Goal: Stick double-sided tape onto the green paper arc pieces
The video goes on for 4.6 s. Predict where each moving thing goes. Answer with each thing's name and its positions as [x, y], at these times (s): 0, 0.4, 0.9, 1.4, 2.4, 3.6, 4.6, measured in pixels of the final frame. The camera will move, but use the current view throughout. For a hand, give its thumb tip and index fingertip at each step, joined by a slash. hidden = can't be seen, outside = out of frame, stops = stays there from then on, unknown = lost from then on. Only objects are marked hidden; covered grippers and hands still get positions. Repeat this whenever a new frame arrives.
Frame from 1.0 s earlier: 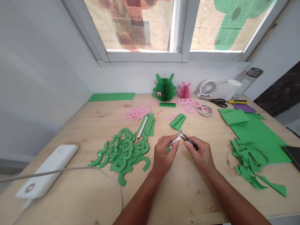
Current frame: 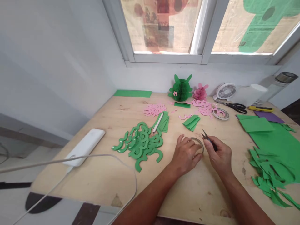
bunch of green paper arcs with white tape bits: [123, 143] [123, 143] [125, 140] [125, 139] [121, 143] [110, 141] [105, 147]
left hand: [201, 155]/[203, 151] [182, 140]/[185, 137] [131, 150]/[130, 145] [127, 145]/[129, 143] [124, 151]/[121, 142] [109, 147]/[110, 147] [133, 131]/[133, 127]

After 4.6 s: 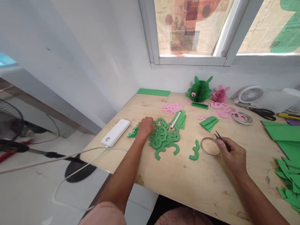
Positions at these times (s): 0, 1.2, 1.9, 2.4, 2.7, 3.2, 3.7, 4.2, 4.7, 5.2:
small dark thread snips: [222, 141] [218, 143] stops
green wavy paper arc piece: hidden [167, 147] [172, 165] [183, 154] [180, 152] [180, 152] [180, 152] [180, 152] [176, 150] [182, 159]
left hand: [154, 124]/[153, 121] [171, 145]/[166, 143] [172, 166]/[170, 160] [195, 170]/[180, 150] [172, 162]/[174, 157] [158, 155]/[158, 156] [166, 155]/[167, 157] [171, 157]/[174, 155] [174, 161]/[177, 162] [181, 168]/[182, 167]
right hand: [218, 141]/[216, 141] [214, 143]/[212, 142] [212, 144]/[210, 143] stops

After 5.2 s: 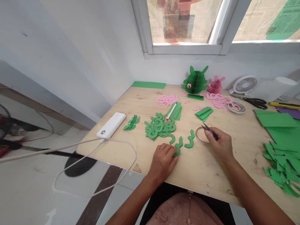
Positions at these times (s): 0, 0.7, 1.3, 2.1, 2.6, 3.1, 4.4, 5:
green wavy paper arc piece: hidden hidden hidden hidden hidden [164, 134] [169, 145] [170, 146]
green wavy paper arc piece: hidden [169, 136] [177, 132] stops
left hand: [176, 155]/[177, 155] [164, 143]/[169, 143] [158, 141]/[161, 136] [166, 146]/[168, 145] [168, 146]/[169, 146] [165, 142]/[166, 142] [163, 146]/[163, 145] [164, 148]/[165, 146]

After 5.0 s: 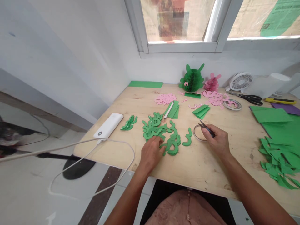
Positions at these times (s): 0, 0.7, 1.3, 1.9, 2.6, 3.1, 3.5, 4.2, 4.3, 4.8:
small dark thread snips: [207, 129] [197, 134] [181, 151] [179, 155] [179, 158] [176, 161] [176, 161] [184, 149] [188, 144] [193, 139]
green wavy paper arc piece: [168, 145] [168, 146] [169, 147] [168, 147] [167, 145] [167, 144] [169, 146] [170, 150] stops
left hand: [162, 147]/[163, 145] [163, 148]/[164, 147] [163, 147]/[165, 147] [163, 149]/[164, 149] [162, 149]/[164, 146] [161, 148]/[164, 145] [163, 150]/[167, 147] [159, 148]/[165, 142] [163, 148]/[170, 143] [166, 136]/[169, 134]
right hand: [202, 129]/[202, 130] [193, 136]/[193, 134] [180, 157]/[178, 150] [176, 161]/[176, 154] [176, 162]/[174, 155] [174, 166]/[173, 158] [174, 166]/[172, 158] [180, 154]/[177, 148] [184, 149]/[181, 143] [189, 141]/[186, 139]

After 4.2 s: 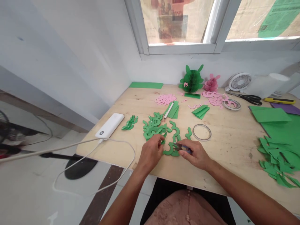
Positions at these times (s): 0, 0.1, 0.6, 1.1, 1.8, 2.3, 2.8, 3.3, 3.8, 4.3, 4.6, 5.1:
small dark thread snips: [183, 148] [187, 143] [192, 138] [200, 132] [210, 124] [203, 126] [202, 127] [201, 127] [195, 133] [194, 134] [189, 136] [190, 134]
green wavy paper arc piece: [188, 134] [188, 134] [188, 134] [188, 134] [188, 134] [188, 134] [188, 134] [188, 134] [188, 134] [188, 134] [183, 138] [182, 135]
green wavy paper arc piece: [176, 149] [176, 149] [176, 149] [176, 149] [176, 149] [176, 149] [176, 149] [176, 149] [176, 149] [178, 148] [178, 146] [179, 143]
green wavy paper arc piece: [175, 131] [175, 131] [175, 131] [175, 131] [175, 131] [175, 132] [169, 127] [173, 143] [170, 142] [171, 138] [172, 136] [173, 134]
left hand: [159, 147]/[164, 141] [163, 147]/[169, 142] [166, 135]/[168, 133] [174, 129]/[176, 130] [176, 123]/[182, 120] [169, 125]/[173, 127] [165, 120]/[169, 123] [167, 136]/[171, 141] [172, 157]/[170, 142] [178, 153]/[176, 139] [179, 150]/[178, 138] [178, 148]/[178, 139]
right hand: [179, 153]/[176, 147] [183, 147]/[180, 142] [188, 140]/[185, 138] [196, 134]/[191, 133] [210, 128]/[202, 126] [202, 130]/[197, 129] [201, 131]/[196, 130] [199, 131]/[195, 130] [191, 134]/[191, 138] [189, 134]/[192, 138] [186, 137]/[188, 140] [186, 136]/[188, 138]

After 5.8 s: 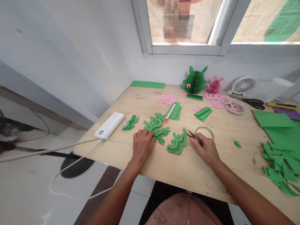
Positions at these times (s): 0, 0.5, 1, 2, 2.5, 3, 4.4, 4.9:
small dark thread snips: [195, 137] [195, 138] [196, 138] [196, 138] [196, 137] [197, 137] [195, 135] [189, 135]
green wavy paper arc piece: [148, 128] [148, 126] [147, 127] [169, 140] [173, 142] [173, 142] hidden hidden
green wavy paper arc piece: hidden hidden hidden hidden hidden [161, 138] [171, 143] [180, 159]
left hand: [153, 137]/[155, 137] [155, 136]/[156, 134] [150, 129]/[151, 130] [168, 140]/[172, 132] [167, 141]/[171, 135] [160, 135]/[162, 132] [172, 136]/[171, 137] [179, 147]/[180, 149]
right hand: [191, 139]/[192, 142] [192, 139]/[192, 141] [192, 139]/[192, 141] [192, 139]/[192, 140] [193, 138]/[193, 140] [192, 139]/[193, 142] [191, 139]/[189, 142] [180, 142]/[182, 139]

